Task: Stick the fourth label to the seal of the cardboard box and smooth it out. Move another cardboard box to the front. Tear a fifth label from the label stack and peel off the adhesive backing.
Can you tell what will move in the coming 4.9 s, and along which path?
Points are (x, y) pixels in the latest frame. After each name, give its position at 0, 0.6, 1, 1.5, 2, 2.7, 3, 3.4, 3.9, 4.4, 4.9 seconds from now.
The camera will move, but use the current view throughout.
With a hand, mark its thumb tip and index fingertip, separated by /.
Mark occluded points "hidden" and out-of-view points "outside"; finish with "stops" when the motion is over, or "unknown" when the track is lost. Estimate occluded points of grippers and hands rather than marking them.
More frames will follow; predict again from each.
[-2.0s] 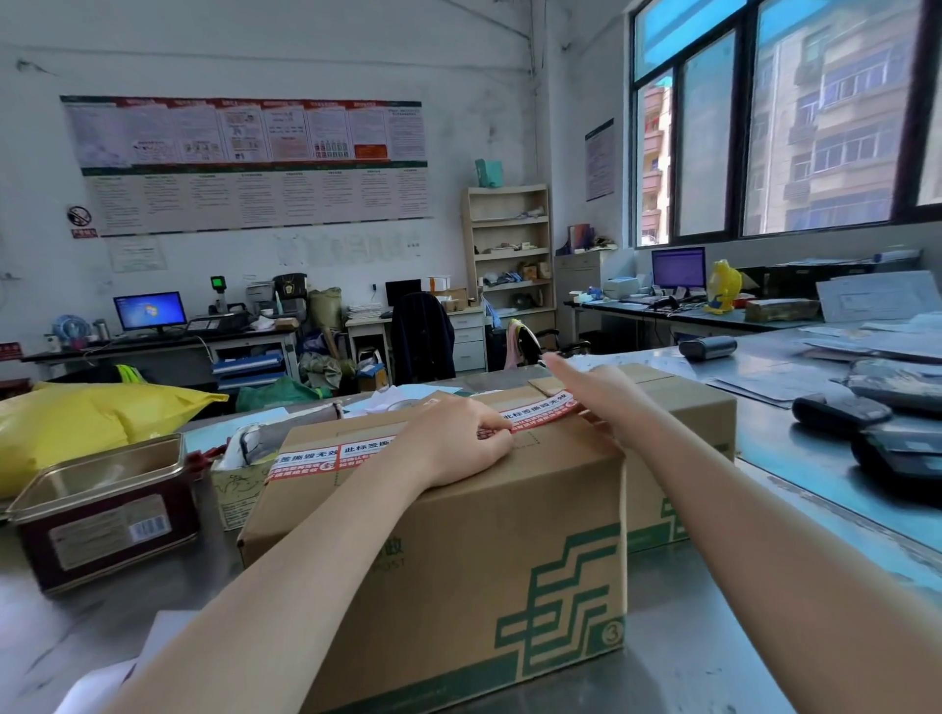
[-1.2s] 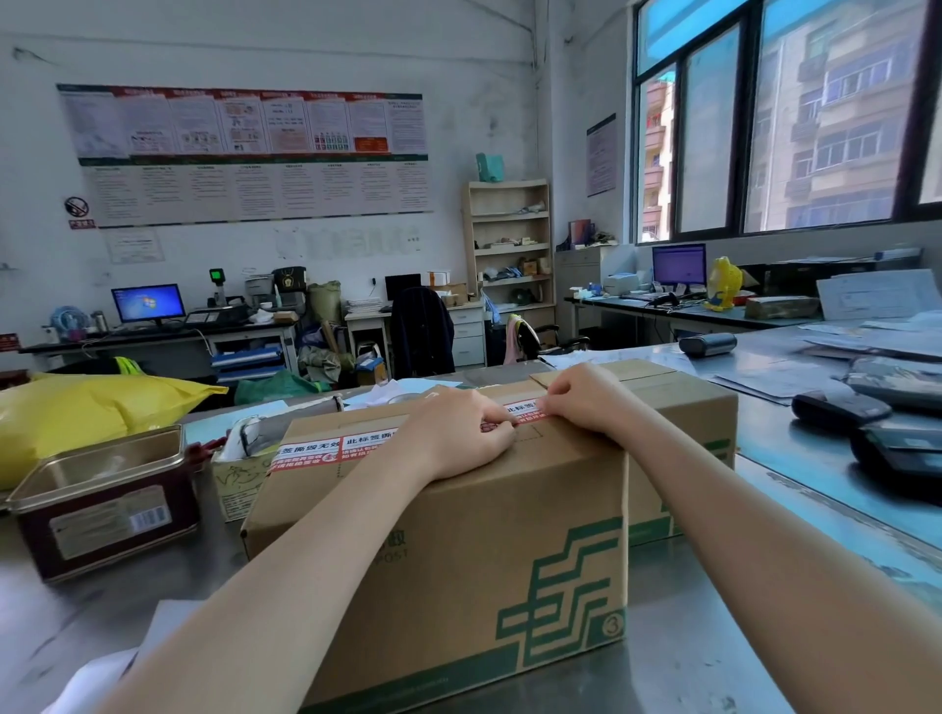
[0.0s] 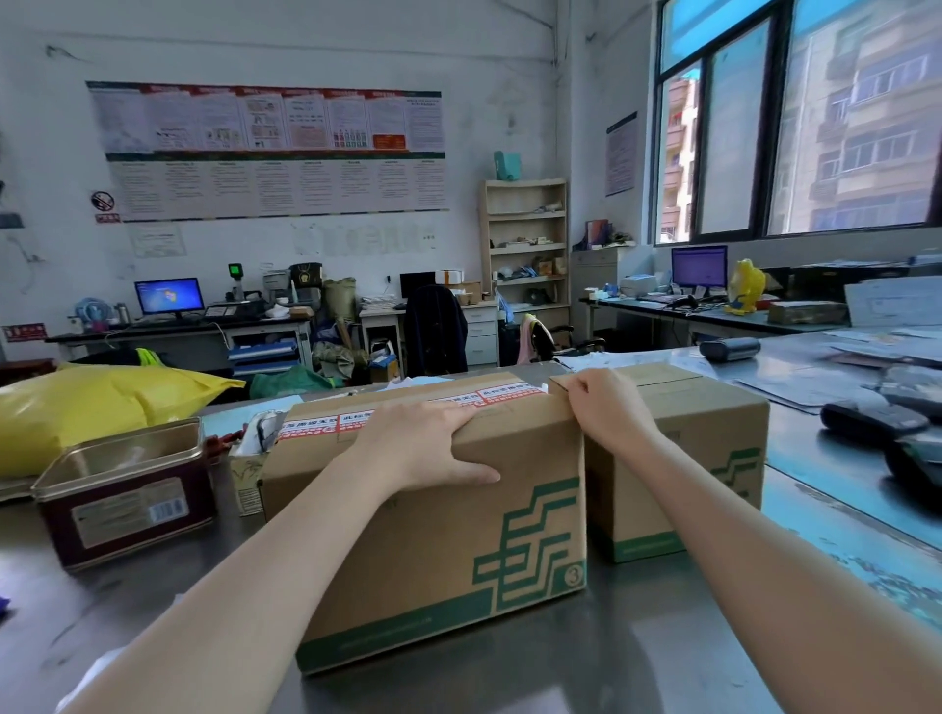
large cardboard box: (434, 508) (413, 477) stops
small cardboard box: (670, 456) (702, 457) (702, 458) (737, 472) (819, 637) (516, 698) (483, 645) (477, 613) (504, 584) stops
red and white seal label: hidden hidden hidden hidden hidden hidden hidden hidden outside (214, 692) (200, 657)
left hand: (506, 470)/(488, 397) (536, 442)/(538, 406) (634, 417)/(605, 396) (654, 454)/(658, 420) (725, 477)/(714, 482) (391, 599)/(364, 633) (369, 544)/(351, 564) (346, 536)/(321, 536) (120, 669)/(139, 677) (171, 707)/(177, 687) (189, 683)/(174, 639)
right hand: (578, 378)/(579, 409) (635, 445)/(627, 420) (705, 455)/(694, 433) (862, 422)/(835, 464) (941, 510)/outside (605, 552)/(616, 536) (568, 526)/(581, 526) (545, 507)/(550, 491) (142, 640)/(153, 631) (238, 658)/(240, 644) (228, 651)/(213, 645)

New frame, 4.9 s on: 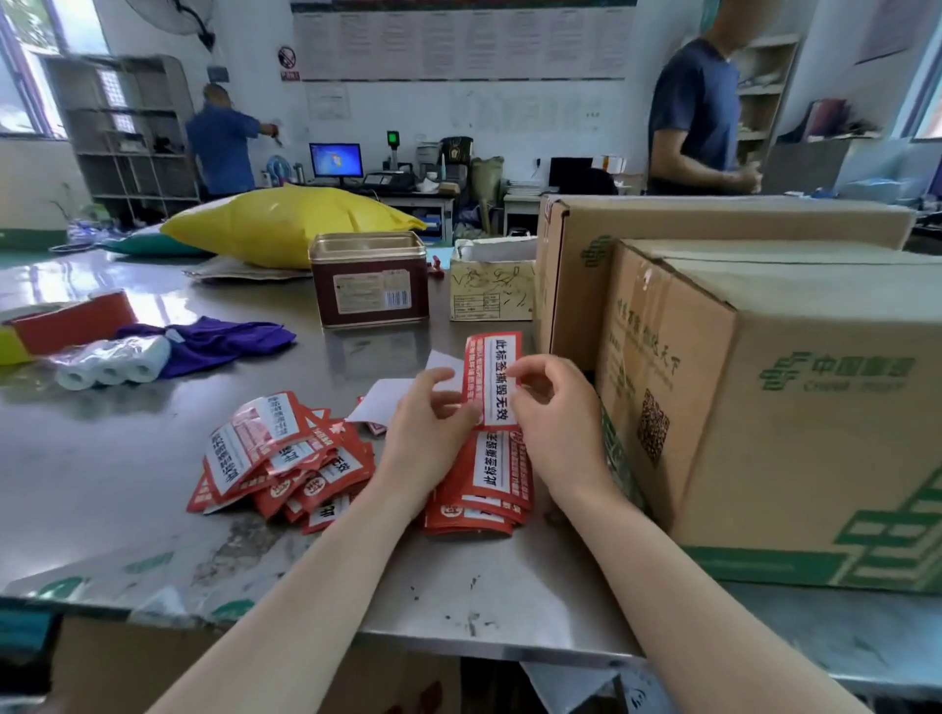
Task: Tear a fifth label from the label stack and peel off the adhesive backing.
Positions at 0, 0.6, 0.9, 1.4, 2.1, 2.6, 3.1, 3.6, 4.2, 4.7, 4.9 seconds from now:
red and white seal label: (493, 378) (483, 365) (477, 390) (472, 388) (456, 370) (456, 368) (461, 365) (451, 385) (488, 370) (481, 382) (517, 393)
red and white seal label: hidden hidden hidden hidden hidden hidden hidden (508, 348) (455, 420) (452, 447) (452, 447)
left hand: (479, 398)/(458, 367) (474, 378)/(466, 380) (454, 374)/(457, 389) (443, 359)/(454, 377) (464, 371)/(466, 366) (462, 371)/(465, 364) (464, 373)/(469, 366) (432, 380)/(444, 386) (431, 346)/(429, 344) (443, 365)/(438, 361) (474, 378)/(484, 388)
right hand: (518, 380)/(508, 369) (522, 367)/(511, 348) (508, 375)/(508, 348) (466, 392)/(484, 383) (472, 375)/(477, 376) (477, 369)/(477, 377) (475, 372)/(477, 377) (505, 364)/(517, 356) (479, 396)/(497, 350) (508, 375)/(526, 348) (551, 371)/(559, 349)

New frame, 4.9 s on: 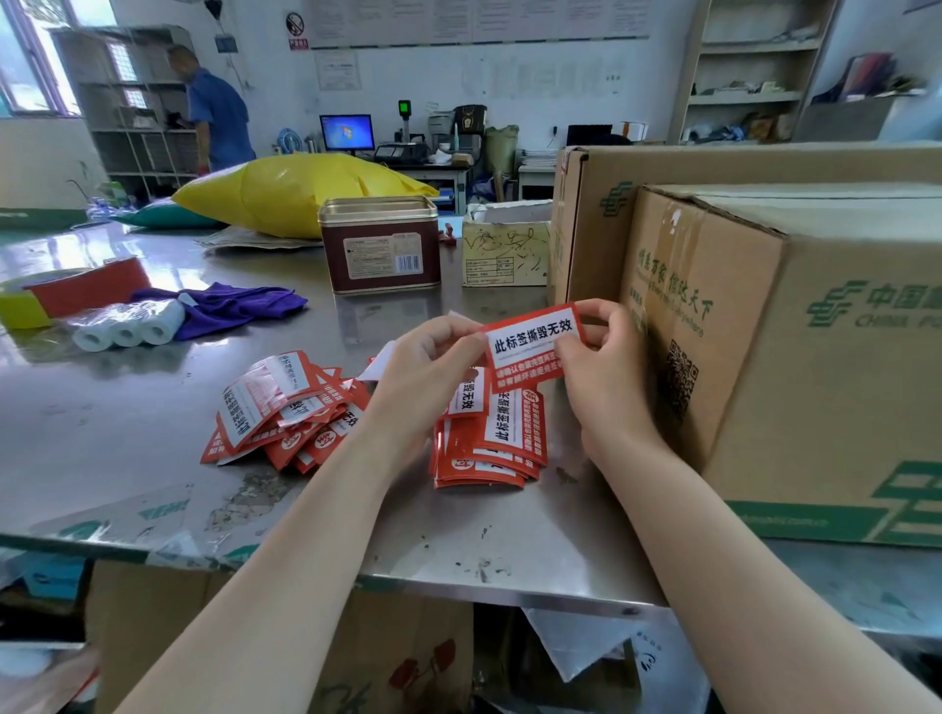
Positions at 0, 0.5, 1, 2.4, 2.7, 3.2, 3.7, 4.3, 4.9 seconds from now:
red and white seal label: (531, 346) (523, 337) (504, 327) (505, 344) (509, 354) (499, 354) (504, 362) (518, 306) (541, 293)
white label backing paper: hidden hidden hidden hidden (501, 351) (480, 345) (471, 353) (442, 346) (441, 347)
left hand: (487, 330)/(497, 341) (480, 328)/(497, 345) (474, 327)/(492, 335) (495, 343)/(508, 344) (497, 332)/(503, 342) (471, 342)/(472, 346) (451, 340)/(470, 350) (425, 329)/(441, 331) (427, 331)/(447, 350)
right hand: (567, 324)/(575, 301) (549, 331)/(561, 286) (496, 342)/(489, 319) (518, 320)/(503, 329) (519, 319)/(506, 325) (514, 317)/(501, 325) (528, 301)/(509, 329) (544, 288)/(523, 288) (563, 289)/(561, 267)

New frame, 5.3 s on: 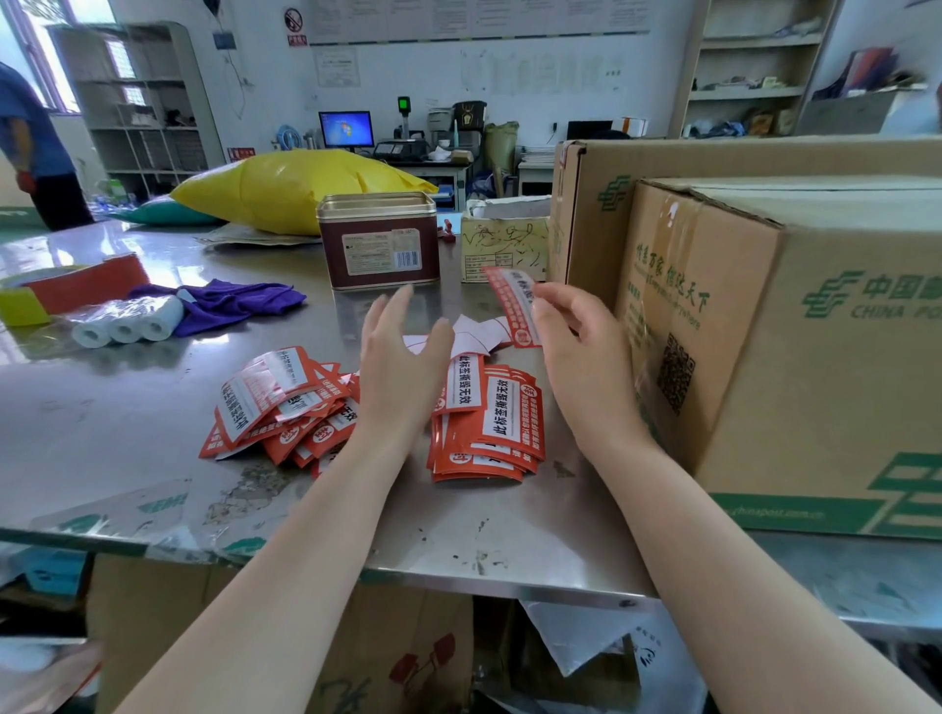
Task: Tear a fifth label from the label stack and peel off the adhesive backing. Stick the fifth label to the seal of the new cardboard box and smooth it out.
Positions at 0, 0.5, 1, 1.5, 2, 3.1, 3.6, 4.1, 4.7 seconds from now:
red and white seal label: (517, 306) (498, 329) (488, 314) (470, 181) (713, 126) (722, 193) (765, 176) (753, 182) (736, 190)
left hand: (442, 315)/(408, 275) (453, 304)/(454, 304) (438, 292)/(442, 296) (421, 182)/(438, 197) (650, 121)/(655, 154) (666, 220)/(637, 269) (756, 158)/(751, 161) (910, 130)/(842, 193) (640, 248)/(652, 276)
right hand: (538, 299)/(527, 281) (534, 299)/(567, 270) (537, 297)/(526, 326) (531, 103)/(536, 163) (803, 62)/(794, 128) (807, 136)/(813, 191) (807, 136)/(808, 200) (910, 94)/(919, 132) (754, 90)/(721, 122)

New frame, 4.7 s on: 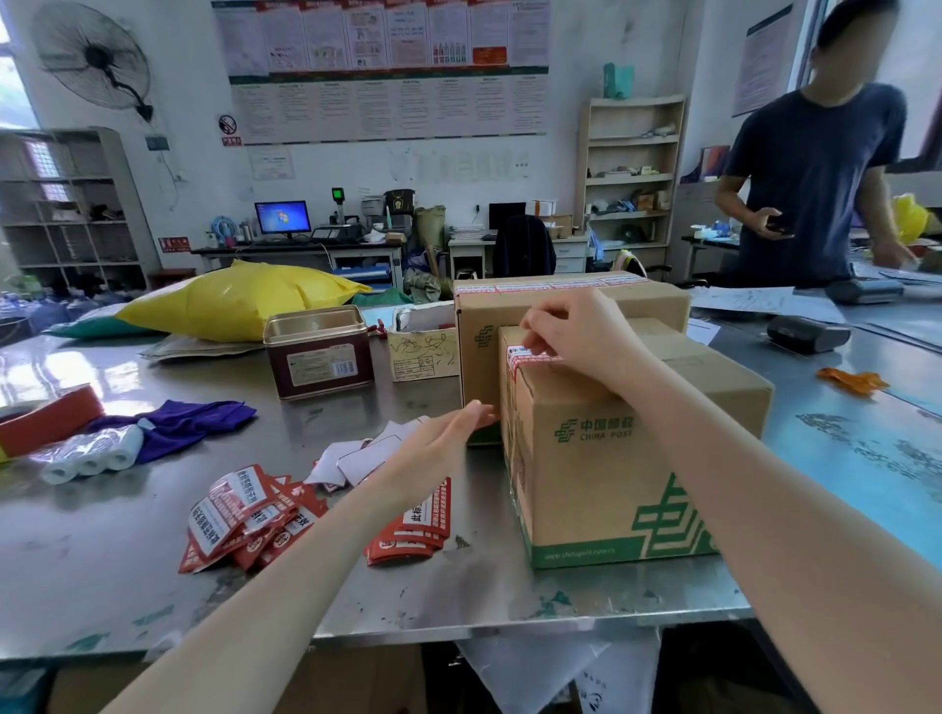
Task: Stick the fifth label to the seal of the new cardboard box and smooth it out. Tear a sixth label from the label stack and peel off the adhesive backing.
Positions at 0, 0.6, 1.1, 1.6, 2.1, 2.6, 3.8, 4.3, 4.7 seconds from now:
red and white seal label: hidden (388, 479) (392, 476) (388, 454) (412, 465) (424, 466) (423, 457) (399, 465) (400, 471)
left hand: (479, 400)/(499, 405) (389, 486)/(393, 454) (376, 468)/(379, 452) (377, 458)/(362, 435) (385, 455)/(391, 450) (399, 468)/(409, 468) (387, 466)/(405, 477) (389, 467)/(409, 468) (389, 463)/(408, 476)
right hand: (528, 311)/(518, 323) (430, 462)/(423, 461) (428, 454)/(424, 473) (408, 458)/(413, 442) (428, 452)/(419, 436) (441, 451)/(443, 430) (448, 441)/(440, 437) (399, 468)/(398, 460) (400, 466)/(398, 460)

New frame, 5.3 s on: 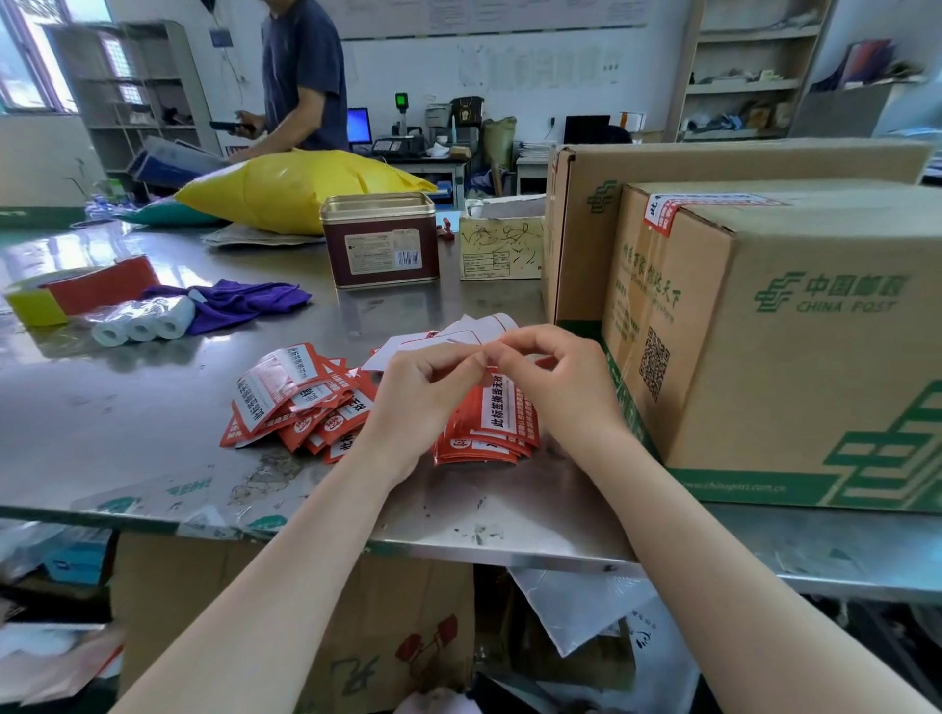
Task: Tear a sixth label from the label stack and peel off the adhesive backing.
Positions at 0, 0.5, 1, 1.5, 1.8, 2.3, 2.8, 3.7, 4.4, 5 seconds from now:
red and white seal label: (486, 359) (493, 352) (492, 364) (497, 365) (474, 383) (484, 393) (498, 345) (541, 296) (476, 323) (483, 321)
white label backing paper: hidden (487, 351) (471, 354) (472, 360) (437, 375) (443, 382) (451, 352) (428, 341) (432, 352) (432, 352)
left hand: (482, 348)/(505, 358) (480, 337)/(493, 356) (450, 356)/(455, 359) (445, 360)/(463, 366) (432, 349)/(454, 359) (445, 357)/(474, 353) (436, 351)/(453, 355) (441, 358)/(425, 327) (452, 342)/(443, 319) (449, 332)/(449, 327)
right hand: (494, 340)/(490, 349) (507, 328)/(496, 350) (508, 327)/(498, 346) (522, 311)/(503, 328) (551, 301)/(525, 328) (501, 351)/(479, 343) (515, 323)/(513, 324) (553, 304)/(570, 272) (508, 342)/(489, 308) (514, 330)/(528, 269)

